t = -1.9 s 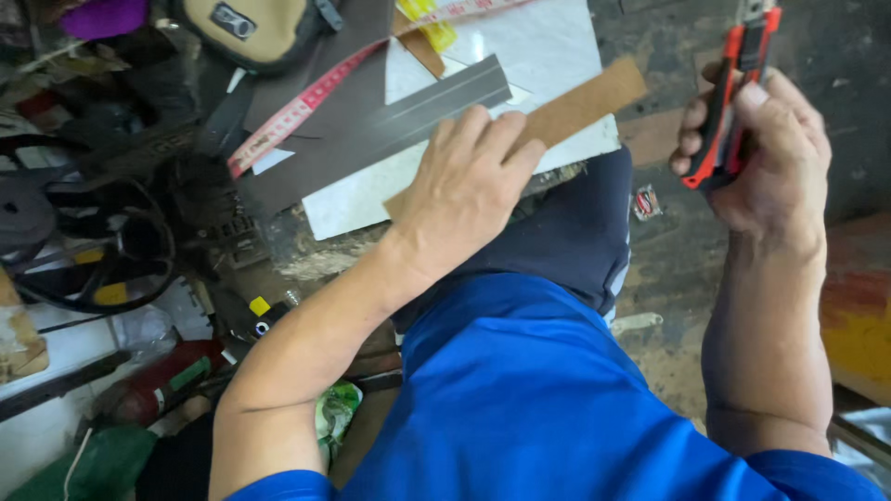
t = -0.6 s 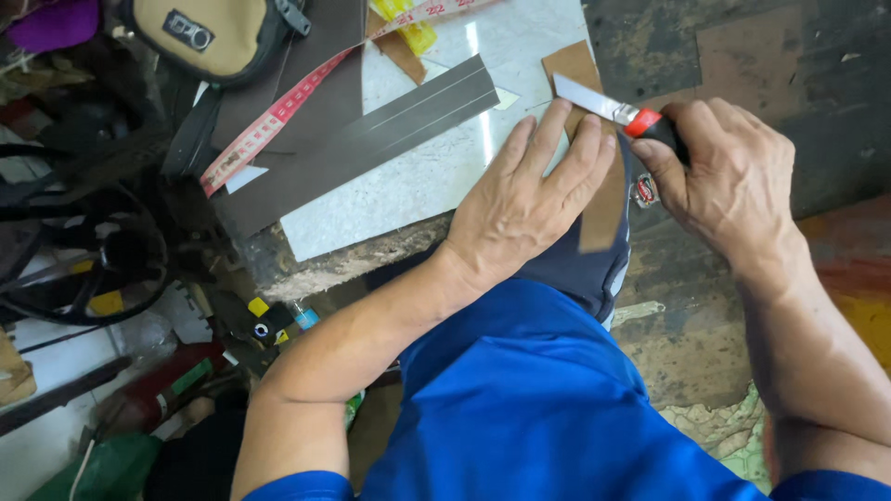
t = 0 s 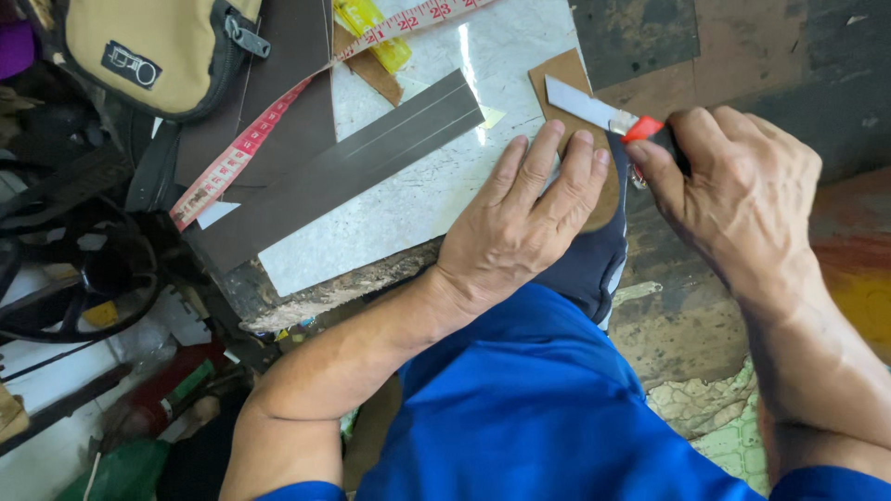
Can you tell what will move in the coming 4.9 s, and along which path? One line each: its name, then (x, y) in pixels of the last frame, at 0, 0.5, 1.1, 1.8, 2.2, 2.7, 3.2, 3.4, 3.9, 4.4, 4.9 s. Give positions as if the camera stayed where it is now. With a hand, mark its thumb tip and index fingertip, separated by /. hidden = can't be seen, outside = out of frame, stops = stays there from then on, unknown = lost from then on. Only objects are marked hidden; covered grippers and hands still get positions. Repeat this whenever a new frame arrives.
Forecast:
red and black utility knife: (642, 131) (643, 139) (641, 131) (638, 127) (635, 110) (623, 90) (670, 67) (685, 129) (707, 167) (672, 148) (656, 161)
long tan leather strip: (585, 142) (581, 137) (581, 133) (577, 130) (573, 125) (578, 126) (576, 139) (580, 148) (582, 151) (584, 156) (581, 144)
left hand: (579, 182)/(606, 153) (586, 183)/(606, 148) (592, 174)/(606, 148) (589, 174)/(603, 147) (587, 170)/(597, 148) (587, 171)/(597, 152) (567, 167)/(594, 133) (568, 171)/(594, 139) (560, 186)/(607, 166) (572, 187)/(622, 168) (576, 192)/(608, 170)
right hand: (627, 140)/(690, 157) (628, 151)/(692, 168) (624, 142)/(694, 168) (623, 139)/(693, 169) (619, 120)/(691, 146) (609, 99)/(682, 122) (676, 67)/(716, 123) (694, 142)/(668, 174) (707, 187)/(676, 183) (658, 182)/(686, 147) (634, 170)/(695, 187)

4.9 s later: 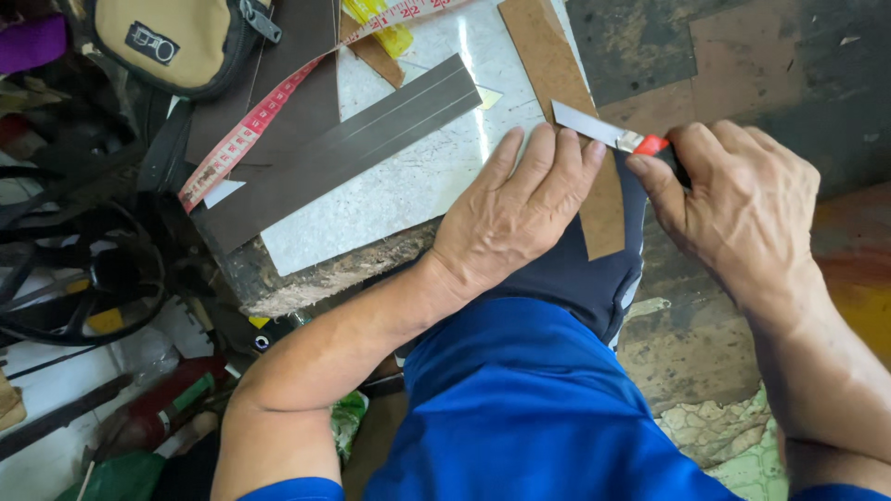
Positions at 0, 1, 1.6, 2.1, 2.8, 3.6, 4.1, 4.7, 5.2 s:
red and black utility knife: (650, 145) (635, 128) (638, 122) (624, 91) (600, 49) (682, 90) (681, 154) (678, 157) (677, 129)
long tan leather strip: (574, 118) (570, 110) (566, 103) (563, 95) (558, 101) (566, 130) (588, 144) (582, 142) (591, 124)
left hand: (571, 168)/(601, 142) (571, 156)/(598, 139) (571, 146)/(595, 137) (573, 144)/(589, 136) (581, 149)/(581, 140) (555, 152)/(587, 143) (542, 148)/(592, 102) (558, 62)/(554, 72) (542, 174)/(586, 153)
right hand: (628, 153)/(689, 169) (613, 132)/(677, 159) (615, 131)/(686, 157) (599, 96)/(673, 125) (578, 58)/(647, 81) (719, 92)/(631, 127) (606, 203)/(613, 176) (603, 201)/(614, 180) (676, 147)/(642, 148)

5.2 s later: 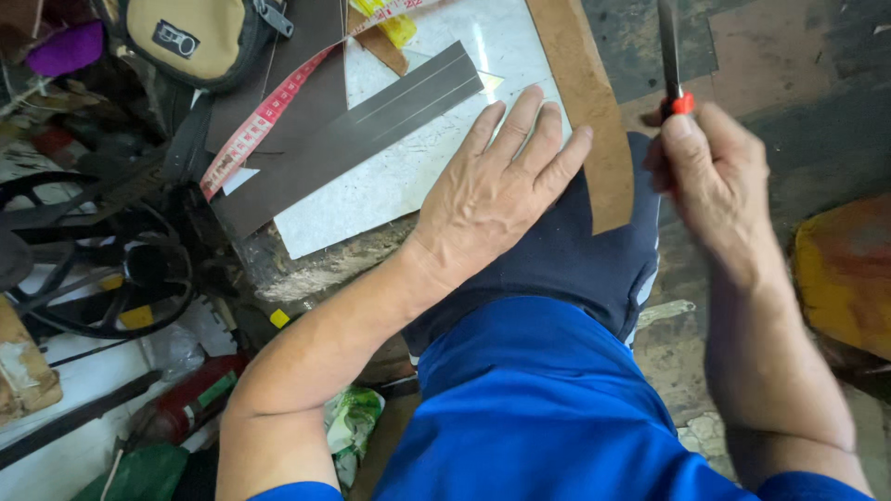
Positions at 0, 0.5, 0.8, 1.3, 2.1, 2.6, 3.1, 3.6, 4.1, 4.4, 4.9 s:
red and black utility knife: (678, 106) (648, 122) (644, 122) (639, 117) (631, 108) (631, 107) (626, 98) (634, 93) (619, 65) (618, 62) (634, 83)
long tan leather strip: (588, 100) (580, 102) (578, 94) (576, 94) (573, 90) (566, 83) (563, 80) (565, 78) (566, 72) (569, 78) (574, 79)
left hand: (541, 152)/(583, 130) (558, 152)/(588, 125) (566, 157)/(589, 127) (565, 149)/(587, 127) (568, 143)/(580, 127) (570, 150)/(591, 123) (565, 138)/(585, 119) (570, 134)/(585, 120) (576, 129)/(586, 115) (554, 132)/(579, 88) (557, 127)/(581, 97)
right hand: (675, 122)/(645, 128) (625, 130)/(692, 151) (620, 130)/(687, 150) (614, 126)/(680, 146) (609, 117)/(668, 129) (608, 113)/(674, 132) (603, 106)/(665, 124) (610, 102)/(684, 122) (594, 73)/(664, 92) (596, 70)/(669, 90) (612, 90)/(684, 110)

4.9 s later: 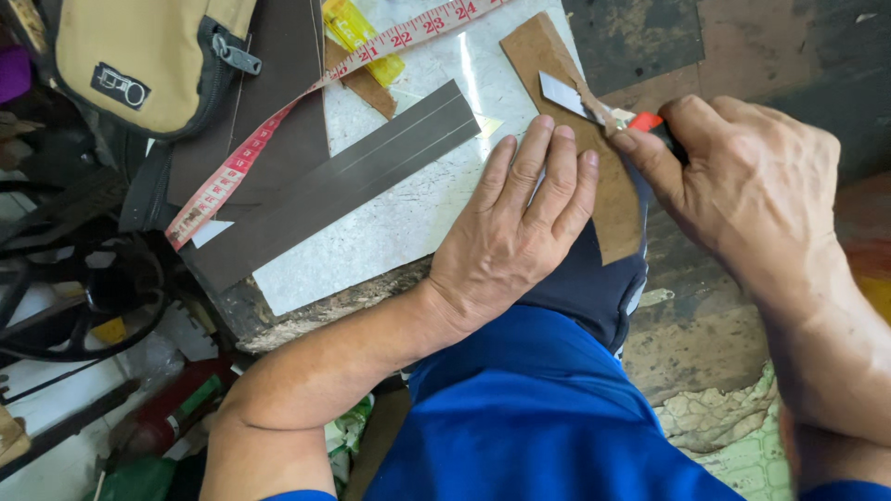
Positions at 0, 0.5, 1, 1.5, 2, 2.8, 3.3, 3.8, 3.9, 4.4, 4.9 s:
red and black utility knife: (643, 122) (652, 123) (638, 116) (639, 106) (624, 98) (623, 94) (618, 70) (626, 69) (616, 61) (629, 24) (693, 186)
long tan leather strip: (586, 135) (585, 130) (584, 127) (584, 128) (591, 142) (587, 137) (586, 131) (590, 131) (589, 134) (597, 142) (615, 198)
left hand: (567, 184)/(594, 155) (566, 184)/(593, 152) (565, 180)/(591, 154) (568, 179)/(593, 156) (571, 182)/(599, 174) (578, 184)/(600, 179) (581, 176)/(602, 175) (579, 180)/(601, 175) (578, 177)/(602, 175) (577, 183)/(606, 181) (551, 76)/(594, 65)
right hand: (620, 129)/(694, 153) (627, 128)/(701, 150) (614, 122)/(686, 144) (614, 112)/(684, 134) (603, 106)/(674, 129) (602, 99)/(673, 127) (586, 82)/(662, 99) (594, 87)/(666, 95) (580, 74)/(657, 91) (611, 34)/(657, 40) (621, 217)/(642, 206)

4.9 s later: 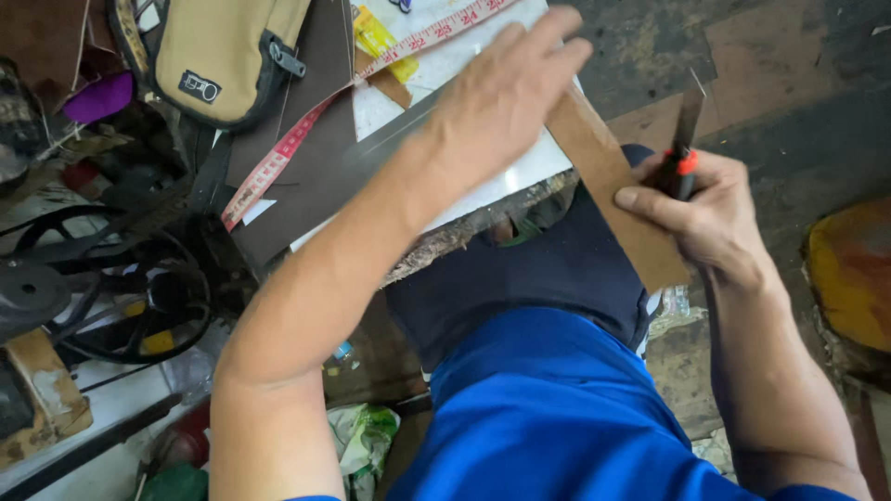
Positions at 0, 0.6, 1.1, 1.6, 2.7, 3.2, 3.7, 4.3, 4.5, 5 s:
red and black utility knife: (682, 160) (697, 186) (692, 155) (672, 111) (671, 174) (642, 154) (645, 160) (639, 151) (624, 141) (679, 118)
long tan leather strip: (608, 174) (611, 162) (560, 135) (544, 108) (463, 96) (451, 100) stops
red and white measuring tape: (341, 89) (341, 89) (341, 89) (317, 80) (283, 99) stops
left hand: (540, 67)/(576, 56) (548, 87)/(535, 87) (494, 26)/(491, 26) (480, 37)/(506, 36) (561, 201)/(541, 115) (528, 167)/(573, 143) (541, 160)/(554, 132) (541, 155)/(556, 127) (553, 150)/(553, 132) (554, 146)/(557, 132)
right hand: (618, 195)/(637, 184) (649, 193)/(659, 187) (621, 189)/(630, 179) (590, 136)/(611, 142) (667, 185)/(672, 184) (623, 165)/(663, 160) (626, 169)/(668, 172) (617, 160)/(669, 170) (602, 151)/(658, 165) (664, 122)/(712, 149)

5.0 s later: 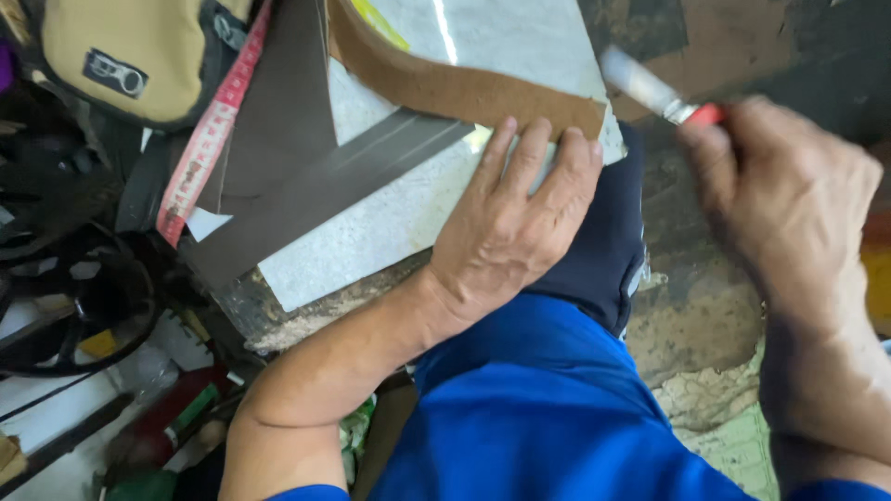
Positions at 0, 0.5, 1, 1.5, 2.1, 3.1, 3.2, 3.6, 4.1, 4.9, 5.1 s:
red and black utility knife: (703, 116) (662, 143) (657, 140) (645, 132) (651, 82) (648, 136) (657, 141) (661, 139) (642, 126) (644, 114) (690, 42)
long tan leather strip: (452, 92) (459, 78) (455, 78) (457, 79) (460, 83) (474, 67) (473, 64) (470, 64) (470, 67) (473, 64) (483, 67)
left hand: (584, 158)/(588, 141) (576, 166)/(598, 135) (580, 163)/(595, 135) (587, 158)/(596, 139) (586, 160)/(598, 148) (583, 170)/(604, 142) (582, 167)/(606, 142) (592, 163)/(606, 139) (587, 165)/(596, 145) (580, 170)/(600, 152) (584, 163)/(608, 157)
right hand: (688, 119)/(735, 151) (641, 153)/(692, 160) (637, 148)/(695, 160) (623, 142)/(686, 155) (625, 88)/(697, 121) (627, 153)/(691, 151) (637, 157)/(700, 158) (641, 150)/(712, 166) (621, 141)/(690, 145) (615, 137)/(668, 112) (671, 48)/(728, 69)

